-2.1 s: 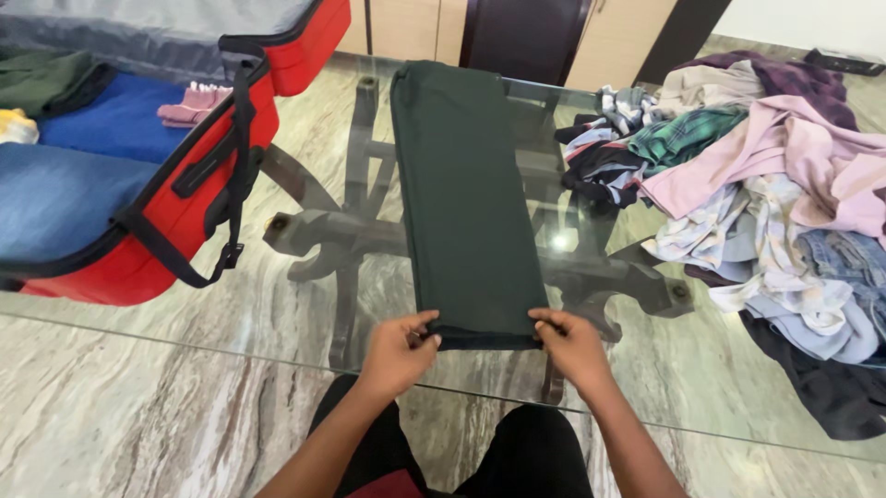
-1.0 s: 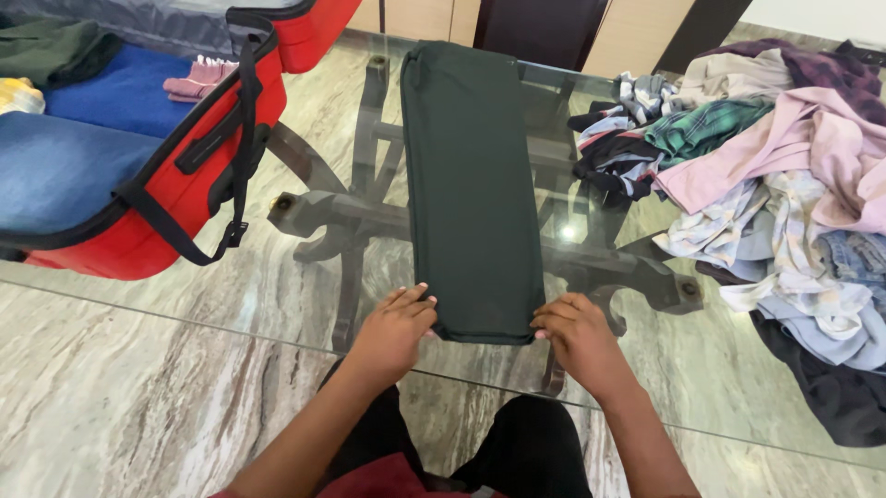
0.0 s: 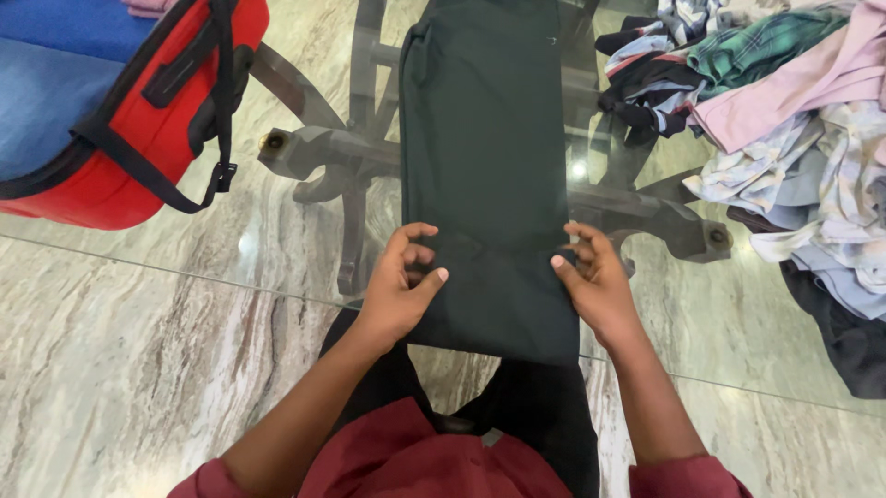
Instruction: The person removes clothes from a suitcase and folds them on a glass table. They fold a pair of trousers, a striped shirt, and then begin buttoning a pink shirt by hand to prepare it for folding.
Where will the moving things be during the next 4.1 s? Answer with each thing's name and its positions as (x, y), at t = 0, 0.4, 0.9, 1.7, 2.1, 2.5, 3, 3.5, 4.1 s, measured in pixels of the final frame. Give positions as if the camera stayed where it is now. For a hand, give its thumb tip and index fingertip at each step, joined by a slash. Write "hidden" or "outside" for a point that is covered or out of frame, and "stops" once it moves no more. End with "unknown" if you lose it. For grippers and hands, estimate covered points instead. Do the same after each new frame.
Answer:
left hand: (444, 272)/(436, 233) (435, 270)/(441, 259) (481, 307)/(468, 249) (408, 279)/(442, 259) (421, 265)/(437, 262) (425, 281)/(424, 295) (436, 305)/(413, 271) (499, 303)/(492, 250) (375, 282)/(433, 256)
right hand: (556, 260)/(566, 227) (534, 246)/(539, 229) (484, 290)/(485, 253) (590, 293)/(561, 271) (567, 282)/(558, 274) (595, 267)/(569, 281) (563, 300)/(580, 299) (503, 298)/(506, 250) (607, 276)/(552, 260)

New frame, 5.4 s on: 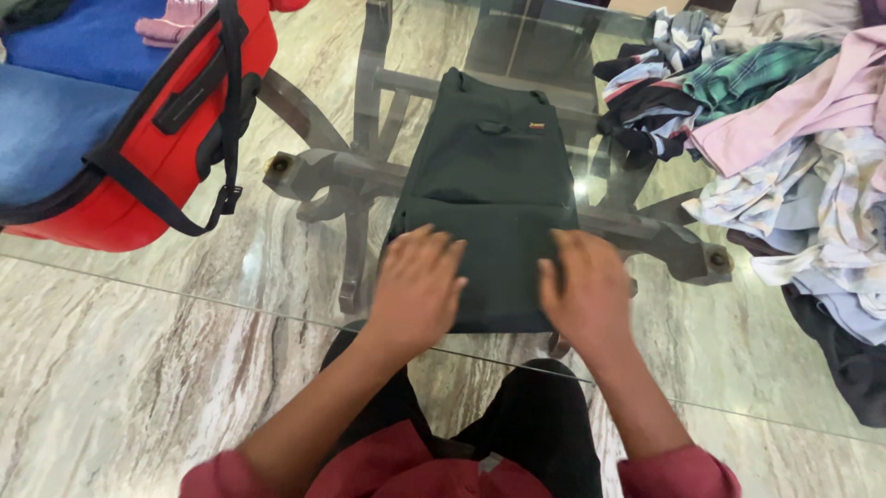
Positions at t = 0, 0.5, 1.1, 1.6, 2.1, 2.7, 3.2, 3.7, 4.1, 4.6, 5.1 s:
dark green trousers: (489, 208) (499, 208) (492, 202) (499, 249) (489, 243) (493, 231) (476, 227) (490, 238) (500, 251) (447, 164) outside
left hand: (461, 281)/(459, 240) (473, 278)/(462, 225) (376, 241)/(424, 225) (407, 291)/(415, 278) (415, 240)/(402, 216) (470, 234)/(463, 188) (459, 238)/(419, 182) (441, 234)/(399, 220) (456, 244)/(415, 230) (398, 159)/(401, 152) outside/(335, 2)
right hand: (544, 263)/(558, 230) (536, 273)/(551, 232) (587, 262)/(551, 236) (589, 319)/(582, 283) (580, 243)/(568, 260) (511, 227)/(521, 191) (476, 237)/(493, 191) (542, 227)/(587, 202) (557, 228)/(587, 238) (506, 150)/(502, 156) (465, 16)/(460, 24)

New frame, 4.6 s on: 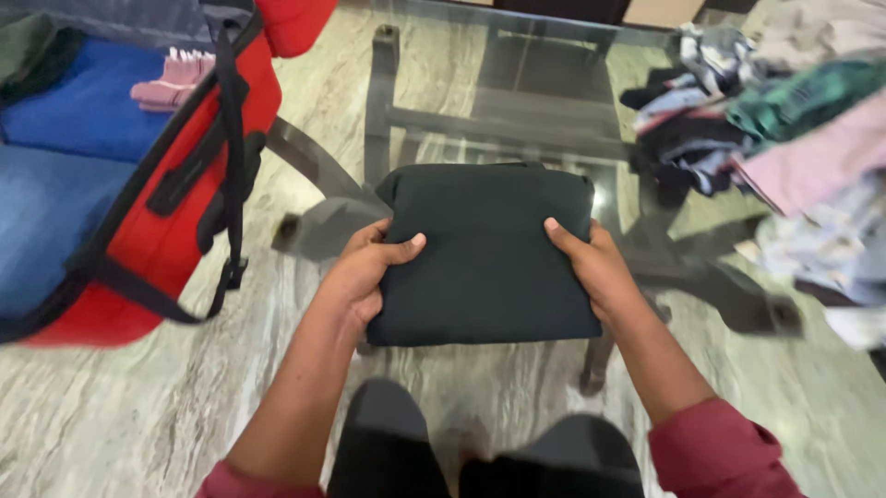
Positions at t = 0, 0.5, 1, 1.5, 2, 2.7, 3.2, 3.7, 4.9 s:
dark green trousers: (486, 255) (429, 113) (375, 40) (164, 105) (91, 131) (143, 97) (126, 106) (150, 63) (150, 63)
left hand: (424, 239)/(425, 222) (341, 46)/(350, 57) outside outside/(2, 64) outside (118, 155)/(113, 72) (114, 168)/(102, 86) (314, 63)/(315, 5) (502, 222)/(488, 199)
right hand: (551, 223)/(544, 223) (502, 67)/(493, 74) outside (264, 29)/(262, 53) (166, 87)/(161, 104) (175, 161)/(170, 77) (156, 146)/(150, 77) (338, 32)/outside (547, 205)/(555, 217)

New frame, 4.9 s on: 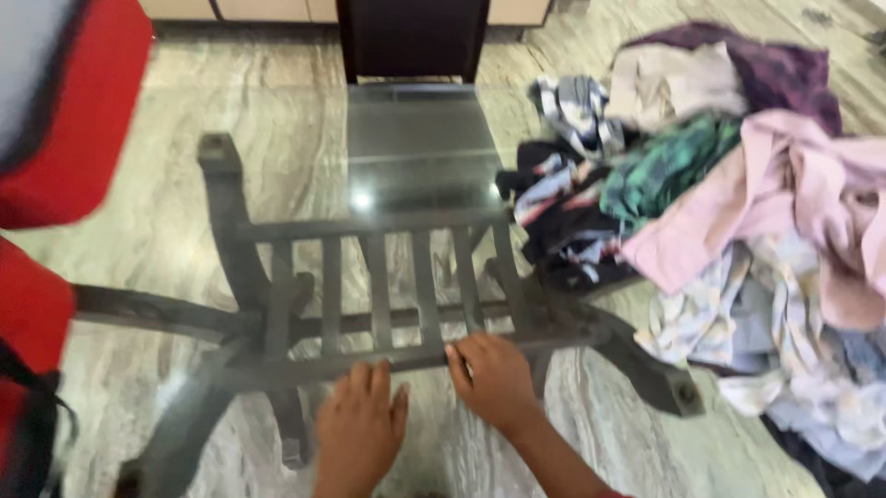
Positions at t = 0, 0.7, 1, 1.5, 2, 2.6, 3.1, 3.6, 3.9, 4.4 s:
black striped shirt: (565, 219) (565, 219) (565, 219) (570, 207) (567, 281) (537, 388) (392, 391) (426, 411) (440, 452) (458, 477)
left hand: (403, 389)/(382, 363) (414, 466)/(400, 441) (417, 469)/(401, 443) (423, 469)/(403, 450) (421, 464)/(404, 443) (507, 462)/(501, 449) outside outside outside outside
right hand: (447, 352)/(459, 361) (474, 447)/(493, 454) (473, 436)/(487, 438) (553, 325)/(575, 293) (545, 476)/(522, 461) outside outside outside outside outside

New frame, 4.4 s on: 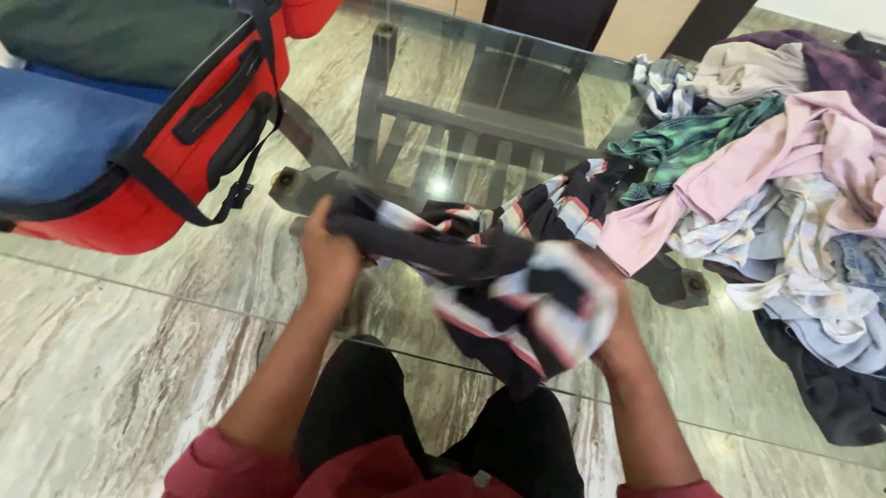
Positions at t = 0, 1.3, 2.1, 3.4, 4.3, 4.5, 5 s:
black striped shirt: (498, 270) (463, 277) (476, 277) (508, 248) (453, 198) (457, 173) (459, 160)
left hand: (347, 217)/(354, 204) (391, 328)/(366, 315) (298, 241)/(296, 201) (372, 61)/(368, 34) (412, 190)/(402, 156) (420, 162)/(413, 131) (414, 139)/(405, 132)
right hand: (542, 294)/(540, 263) (578, 310)/(576, 304) (705, 234)/(696, 205) (693, 127)/(713, 109) (539, 206)/(553, 175) (545, 183)/(559, 154) (559, 174)/(560, 153)

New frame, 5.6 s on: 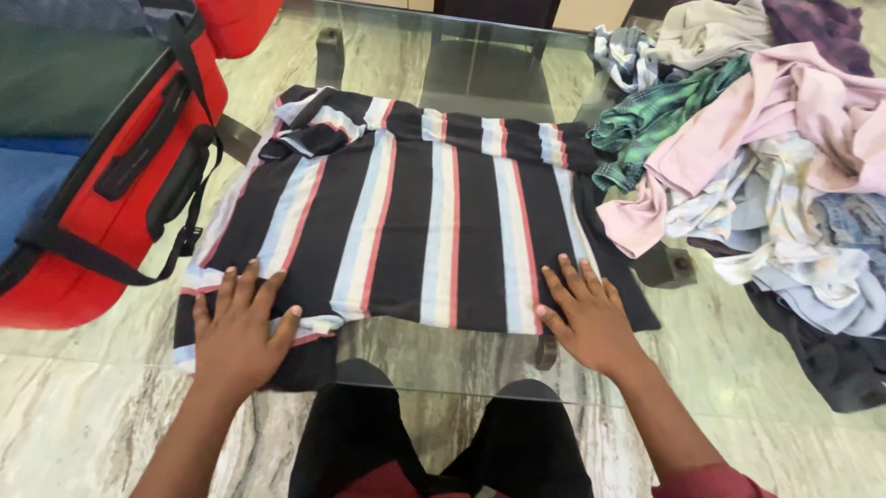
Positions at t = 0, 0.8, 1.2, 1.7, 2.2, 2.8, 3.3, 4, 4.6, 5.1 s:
black striped shirt: (415, 228) (406, 239) (394, 258) (412, 245) (399, 256) (405, 242) (418, 229) (406, 217) (392, 242) (386, 244)
left hand: (296, 312)/(278, 271) (280, 328)/(249, 281) (323, 331)/(310, 290) (338, 270)/(316, 224) (302, 207)/(297, 182) (269, 94)/(261, 87) (415, 181)/(407, 147) (438, 243)/(436, 213) (263, 298)/(252, 280) (223, 378)/(218, 361)
right hand: (543, 306)/(550, 268) (545, 319)/(559, 274) (505, 308)/(516, 267) (530, 269)/(550, 232) (568, 212)/(567, 197) (534, 114)/(539, 109) (470, 182)/(474, 154) (473, 252)/(476, 214) (606, 290)/(606, 268) (603, 358)/(596, 337)

